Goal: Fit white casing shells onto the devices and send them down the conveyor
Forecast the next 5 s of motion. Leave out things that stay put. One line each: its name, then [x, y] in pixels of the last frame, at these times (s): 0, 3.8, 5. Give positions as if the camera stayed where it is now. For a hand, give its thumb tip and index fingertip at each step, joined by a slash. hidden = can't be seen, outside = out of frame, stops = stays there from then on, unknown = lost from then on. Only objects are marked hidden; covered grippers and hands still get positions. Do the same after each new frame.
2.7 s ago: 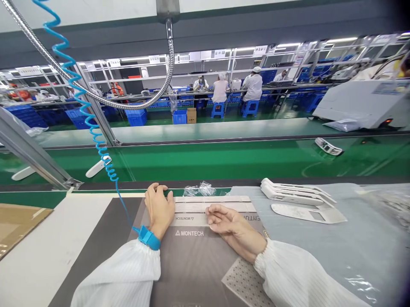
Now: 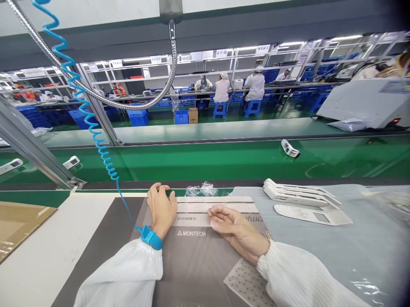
nested stack of white casing shells: hidden outside [379, 251]
right hand: [213, 226]/[212, 212] outside [204, 216]/[201, 209]

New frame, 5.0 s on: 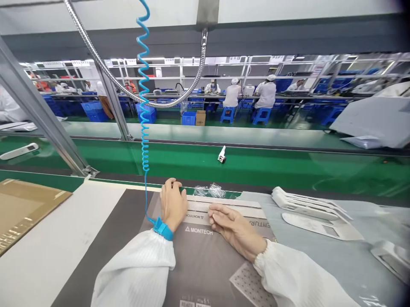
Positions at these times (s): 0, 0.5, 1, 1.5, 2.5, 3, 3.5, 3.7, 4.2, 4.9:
white device body with green circuit board: [222, 154] [222, 154] [222, 154] [222, 154] [201, 212] [207, 207] [188, 195] [186, 192] [191, 195] [207, 195]
white casing shell with display window: [320, 228] [320, 228] [320, 228] [320, 228] [320, 228] [320, 228] [320, 228] [320, 228] [303, 226] [279, 223]
left hand: [182, 190]/[182, 186] [183, 192]/[186, 186] [173, 186]/[178, 183] [168, 175]/[166, 175] [213, 196]/[212, 184] [217, 219]/[217, 206] [192, 201]/[193, 196] [190, 197]/[190, 194] [198, 194]/[194, 188] [187, 184]/[199, 192]

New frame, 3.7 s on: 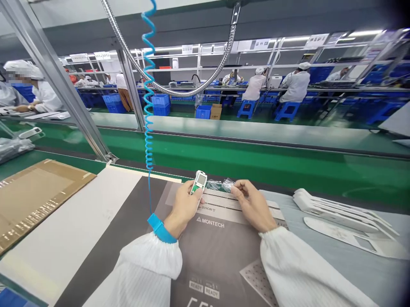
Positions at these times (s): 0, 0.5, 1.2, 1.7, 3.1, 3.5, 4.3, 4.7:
white device body with green circuit board: [197, 186] [199, 187] [182, 193] [185, 186] [246, 203] [266, 224] [232, 211] [259, 210]
white casing shell with display window: [354, 238] [331, 233] [302, 227] [214, 220] [235, 208] [260, 231] [226, 216] [255, 215]
left hand: [204, 189]/[204, 186] [213, 186]/[209, 181] [202, 176]/[214, 185] [199, 174]/[205, 175] [233, 213]/[235, 202] [262, 247]/[249, 223] [247, 221]/[244, 202] [237, 224]/[238, 212]
right hand: [233, 188]/[234, 192] [303, 210]/[298, 211] [311, 236]/[300, 224] [231, 226]/[228, 201] [248, 200]/[240, 193] [263, 197]/[259, 207] [250, 199]/[237, 199] [273, 194]/[269, 198]

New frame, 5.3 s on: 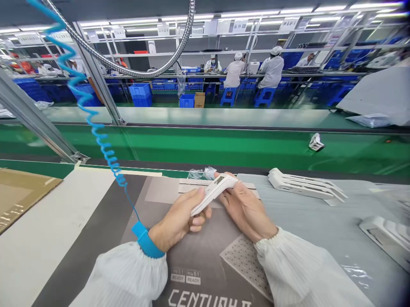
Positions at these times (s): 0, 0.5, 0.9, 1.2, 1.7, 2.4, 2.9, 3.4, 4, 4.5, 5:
white device body with green circuit board: [213, 194] [208, 213] [168, 162] [155, 144] [126, 138] stops
white casing shell with display window: [213, 192] [206, 210] [168, 161] [155, 144] [126, 137] stops
white device body with green circuit board: [316, 142] [316, 142] [316, 142] [316, 142] [316, 142] [316, 142] [316, 142] [316, 142] [316, 142] [316, 142] [220, 132]
left hand: [206, 188]/[213, 201] [211, 191]/[216, 212] [171, 166]/[168, 158] [158, 146]/[154, 144] [176, 172]/[172, 164] [179, 176]/[178, 168] [179, 175]/[177, 168] [175, 171]/[180, 170] [182, 185]/[185, 192] [184, 189]/[189, 191] [182, 188]/[192, 192]
right hand: [237, 180]/[224, 175] [220, 192]/[219, 184] [217, 187]/[215, 181] [213, 191]/[212, 183] [211, 197]/[214, 183] [212, 193]/[214, 186] [209, 199]/[212, 187] [206, 203]/[211, 189] [202, 212]/[207, 192] [239, 146]/[243, 141] [225, 145]/[225, 140]

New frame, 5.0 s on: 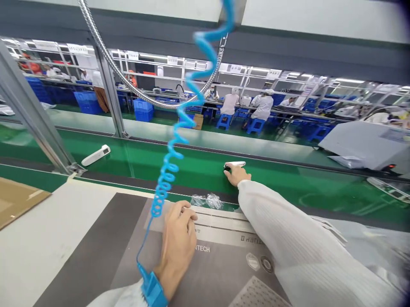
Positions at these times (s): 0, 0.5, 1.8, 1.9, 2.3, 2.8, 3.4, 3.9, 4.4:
white device body with green circuit board: [234, 165] [187, 216] [178, 219] [175, 219] [156, 212] [185, 216] [176, 204] [192, 211] [195, 214]
left hand: [187, 216]/[196, 221] [192, 208]/[191, 190] [197, 216]/[197, 217] [195, 216]/[196, 220] [176, 201]/[175, 204] [193, 211]/[192, 212] [173, 200]/[169, 200] [180, 204]/[176, 204] [181, 204]/[176, 205]
right hand: [226, 171]/[226, 166] [223, 193]/[225, 197] [202, 199]/[204, 202] [200, 201]/[202, 205] [207, 199]/[211, 208] [199, 194]/[196, 199] [244, 204]/[243, 205] [305, 237]/[300, 235] [296, 241]/[304, 239]

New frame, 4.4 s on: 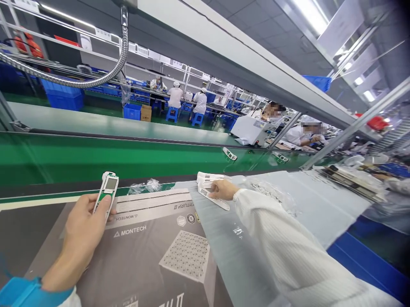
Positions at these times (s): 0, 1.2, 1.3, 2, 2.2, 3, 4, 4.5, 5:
white device body with green circuit board: [106, 195] [133, 192] [141, 196] [149, 198] [168, 214] [136, 204] [45, 162] stops
white casing shell with display window: [214, 198] [143, 202] [144, 203] [150, 201] [168, 217] [136, 203] [45, 161] stops
left hand: [112, 197]/[108, 199] [127, 195]/[133, 194] [134, 200]/[137, 192] [147, 207]/[148, 194] [163, 226]/[155, 221] [128, 206]/[125, 199] [126, 205]/[128, 203] [122, 206]/[127, 203] [118, 205]/[121, 203]
right hand: [211, 197]/[214, 194] [149, 198]/[147, 185] [147, 200]/[147, 187] [161, 185]/[150, 188] [172, 183]/[165, 195] [157, 189]/[150, 190] [145, 199]/[143, 200] [144, 201]/[141, 202] [145, 204]/[142, 204]

